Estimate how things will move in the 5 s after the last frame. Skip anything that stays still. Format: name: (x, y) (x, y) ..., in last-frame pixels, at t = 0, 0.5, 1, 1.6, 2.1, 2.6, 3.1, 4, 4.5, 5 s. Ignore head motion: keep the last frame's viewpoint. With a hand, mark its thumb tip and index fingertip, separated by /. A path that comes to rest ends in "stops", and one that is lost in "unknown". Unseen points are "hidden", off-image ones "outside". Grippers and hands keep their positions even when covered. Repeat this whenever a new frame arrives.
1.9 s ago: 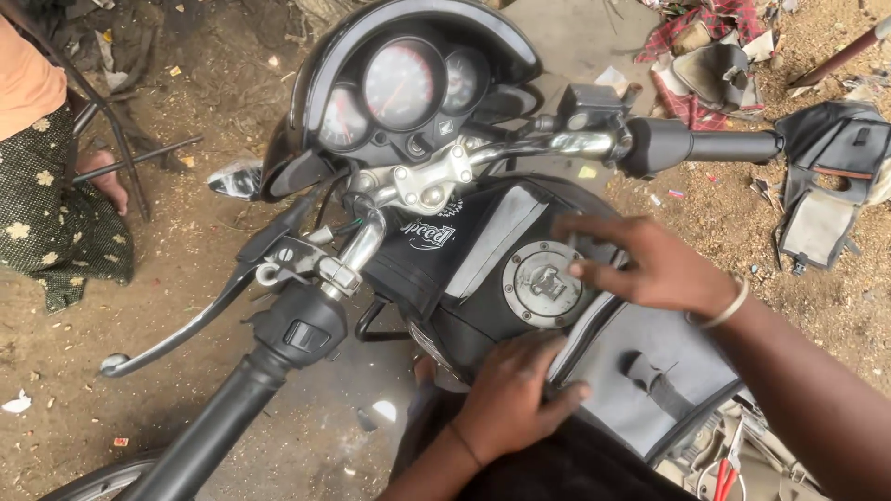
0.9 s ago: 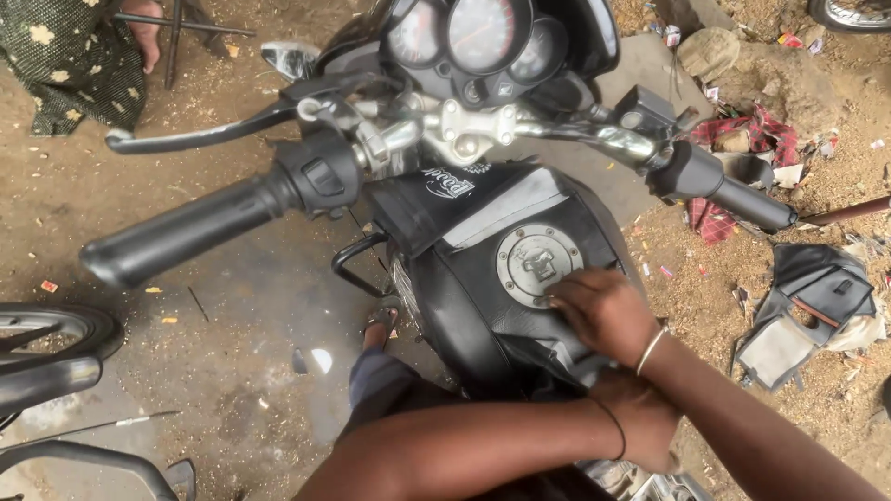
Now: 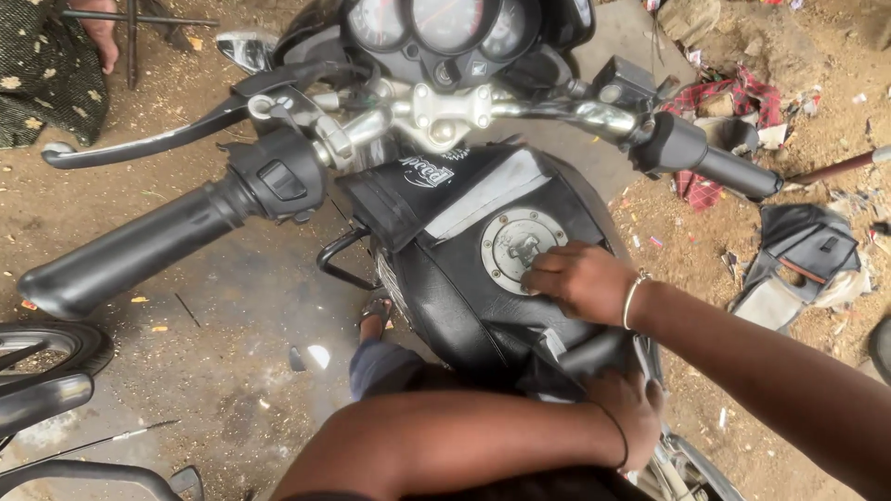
small white chalk piece: (533, 279) (539, 281) (529, 260) hidden hidden hidden (588, 209) (581, 202) (575, 260) (580, 267)
left hand: (645, 430)/(649, 377) (663, 411)/(672, 390) (631, 423)/(643, 410) (647, 428)/(654, 390) (649, 395)/(665, 362) (652, 386)/(667, 355) (662, 380)/(667, 353) (669, 380)/(668, 356) (664, 389)/(667, 367) (682, 381)/(689, 364)
right hand: (557, 300)/(527, 285) (543, 281)/(549, 276) (525, 263)/(536, 262) (570, 234)/(575, 227) (573, 243)/(568, 232) (595, 265)/(572, 253) (591, 260)/(563, 252) (589, 264)/(585, 256) (579, 274)/(585, 257) (604, 315)/(587, 270)

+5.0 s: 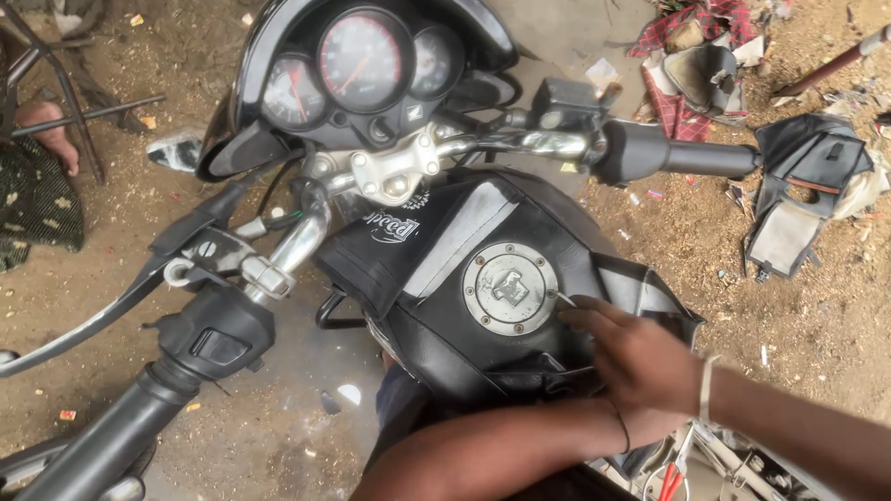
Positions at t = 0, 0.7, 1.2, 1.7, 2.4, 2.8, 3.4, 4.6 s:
black motorcycle tank cover with Speed logo flap: (515, 313) (519, 321) (509, 318) (511, 315) (511, 298) (579, 334) (515, 313) (567, 324)
small white chalk piece: (565, 299) hidden hidden hidden hidden (831, 334) (601, 404) hidden
left hand: (698, 382)/(702, 362) (697, 395)/(687, 370) (697, 400)/(694, 391) (692, 412)/(688, 387) (715, 364)/(719, 335) (591, 349)/(592, 320) (328, 270)/(338, 272) (592, 339)/(579, 331)
right hand: (599, 346)/(572, 302) (583, 374)/(588, 345) (510, 341)/(534, 324) (495, 292)/(519, 293) (487, 299)/(499, 286) (772, 313)/(762, 300) (584, 397)/(614, 372) (611, 380)/(633, 365)

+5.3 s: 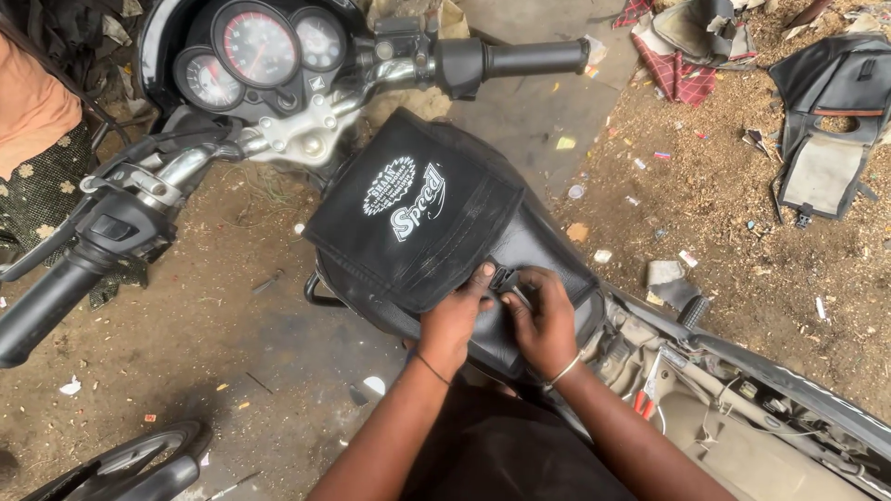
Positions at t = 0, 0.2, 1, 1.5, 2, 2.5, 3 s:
red-handled scissors: (647, 392) (647, 392) (634, 390) (674, 440) (272, 431) (253, 442) (140, 403)
left hand: (486, 265)/(483, 263) (501, 272)/(497, 274) (436, 353)/(432, 337) (436, 384)/(440, 368) (299, 417)/(328, 400) (278, 417)/(298, 415) (164, 384)/(167, 370)
right hand: (506, 296)/(523, 276) (504, 298)/(520, 268) (620, 403)/(650, 407) (641, 425)/(648, 421) (290, 459)/(305, 421) (278, 461)/(281, 414) (177, 372)/(167, 359)

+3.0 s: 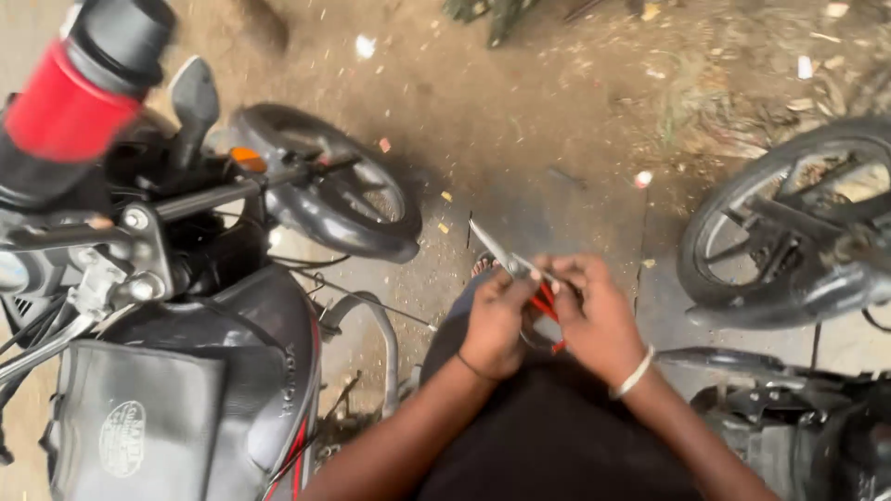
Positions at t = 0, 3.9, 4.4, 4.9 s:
motorcycle seat with black and white zigzag cover: hidden outside outside (195, 140)
right hand: (557, 273)/(562, 251) (92, 71)/(118, 71) (221, 76)/(229, 88) (286, 127)/(302, 149)

